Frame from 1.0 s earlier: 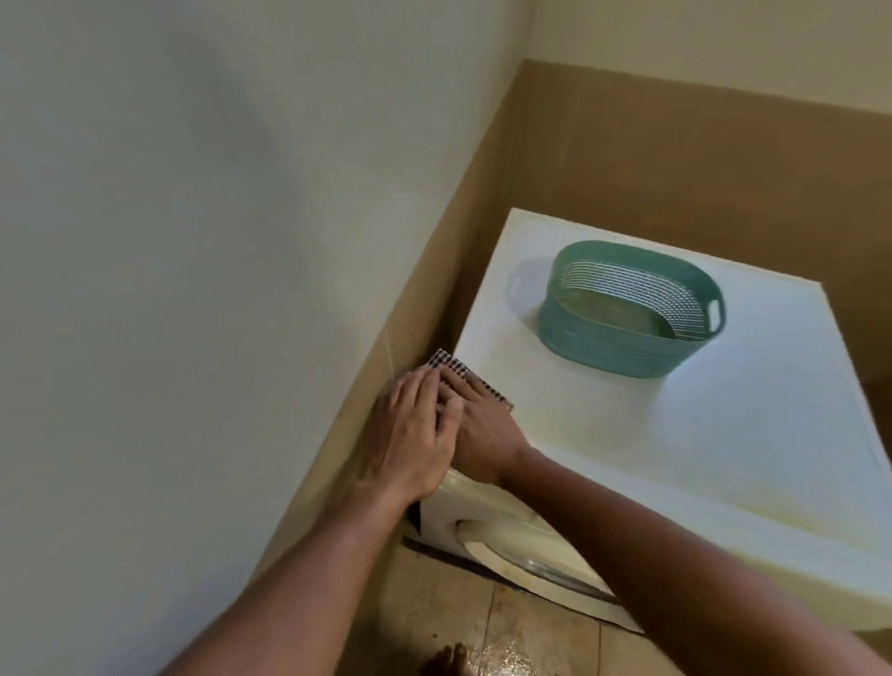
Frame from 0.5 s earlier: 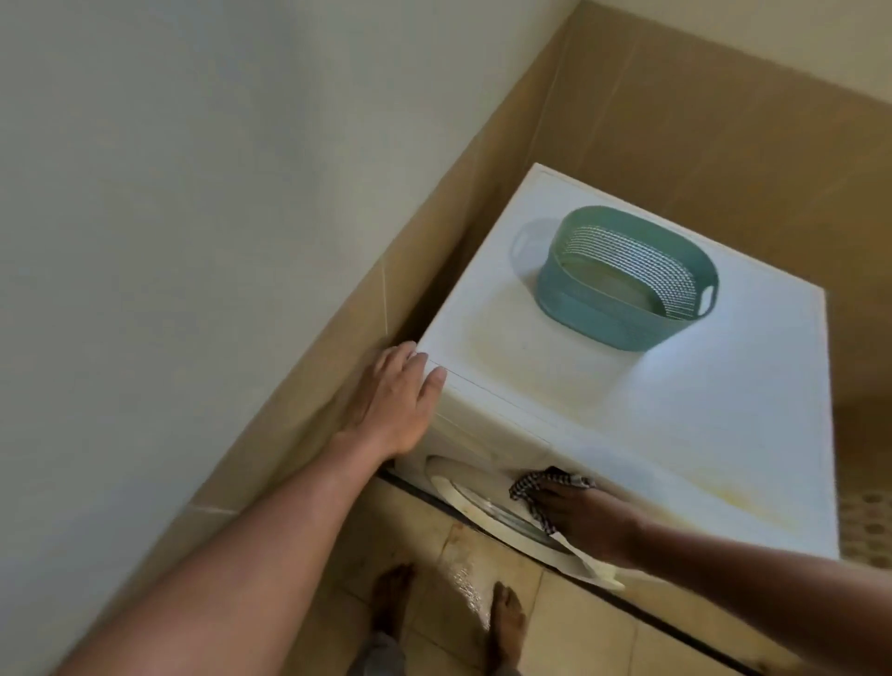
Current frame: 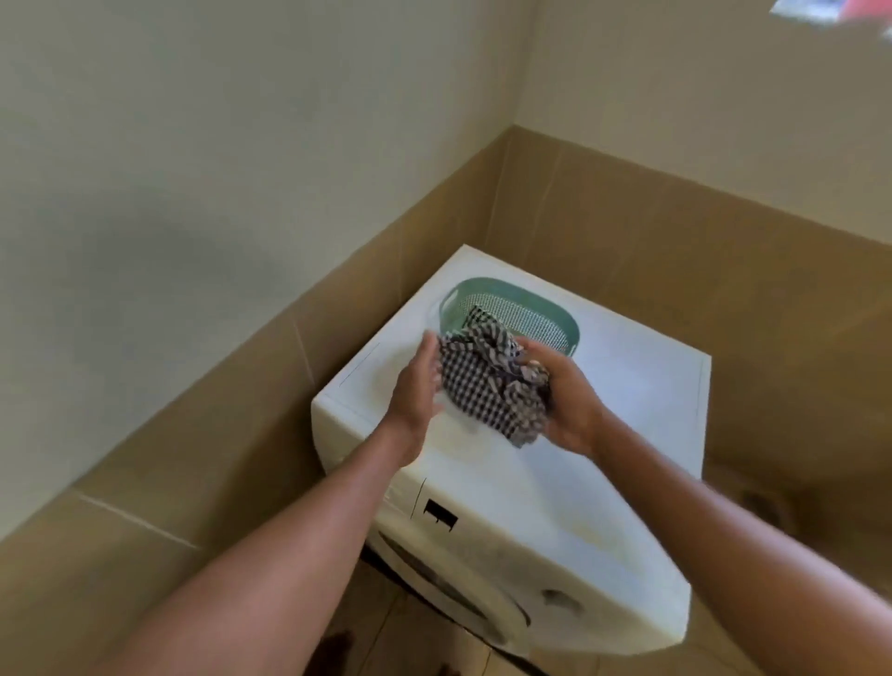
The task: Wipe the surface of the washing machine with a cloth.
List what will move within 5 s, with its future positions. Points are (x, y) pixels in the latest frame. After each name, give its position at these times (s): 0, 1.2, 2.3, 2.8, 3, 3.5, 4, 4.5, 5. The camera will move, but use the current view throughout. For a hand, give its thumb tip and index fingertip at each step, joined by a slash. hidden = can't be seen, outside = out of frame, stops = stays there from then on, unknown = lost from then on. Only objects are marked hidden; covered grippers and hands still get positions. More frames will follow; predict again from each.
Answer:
black and white checkered cloth: (492, 378) (552, 272) (518, 300) (499, 346) (508, 353) (508, 353) (840, 586) hidden hidden
green plastic basket: (510, 323) (510, 323) (510, 323) (510, 323) (510, 323) (524, 342) outside hidden hidden
left hand: (434, 331)/(469, 345) (525, 272)/(533, 249) (496, 289)/(503, 277) (471, 313)/(479, 325) (489, 296)/(493, 302) (479, 299)/(477, 298) (779, 473)/(770, 474) unknown
right hand: (512, 358)/(482, 351) (575, 310)/(572, 283) (530, 313)/(538, 316) (528, 354)/(520, 358) (545, 321)/(545, 317) (590, 381)/(584, 393) outside unknown

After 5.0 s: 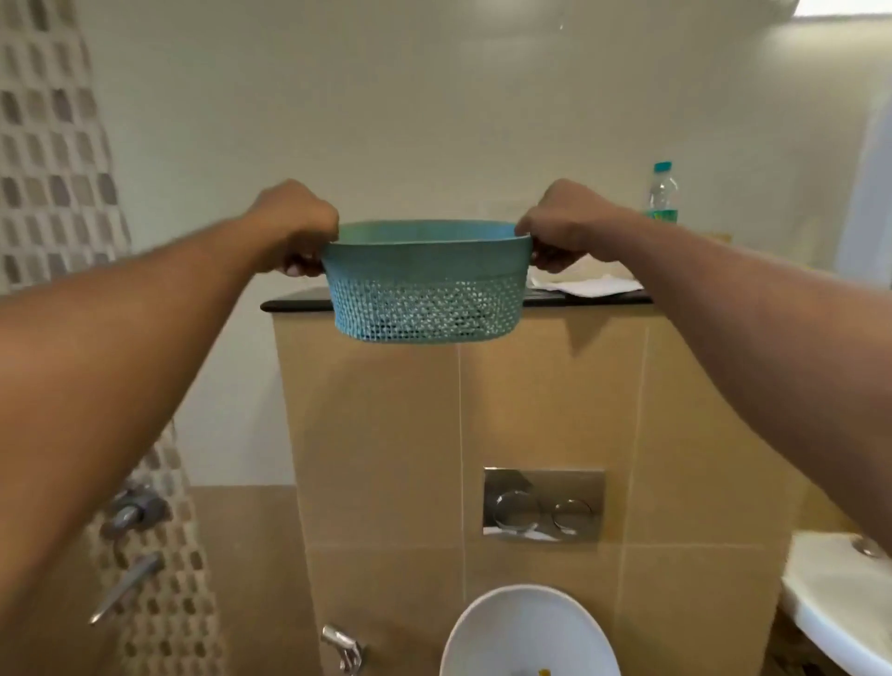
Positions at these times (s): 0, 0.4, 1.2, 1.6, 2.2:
green plastic basket: (428, 282) (360, 238) (359, 260) stops
left hand: (315, 246)/(317, 258) (286, 213)/(285, 217) (308, 214)/(328, 255) (339, 268)/(333, 267) (338, 273)/(333, 269)
right hand: (528, 236)/(529, 247) (440, 206)/(434, 214) (377, 257)/(423, 257) (374, 269)/(408, 279) (371, 269)/(411, 283)

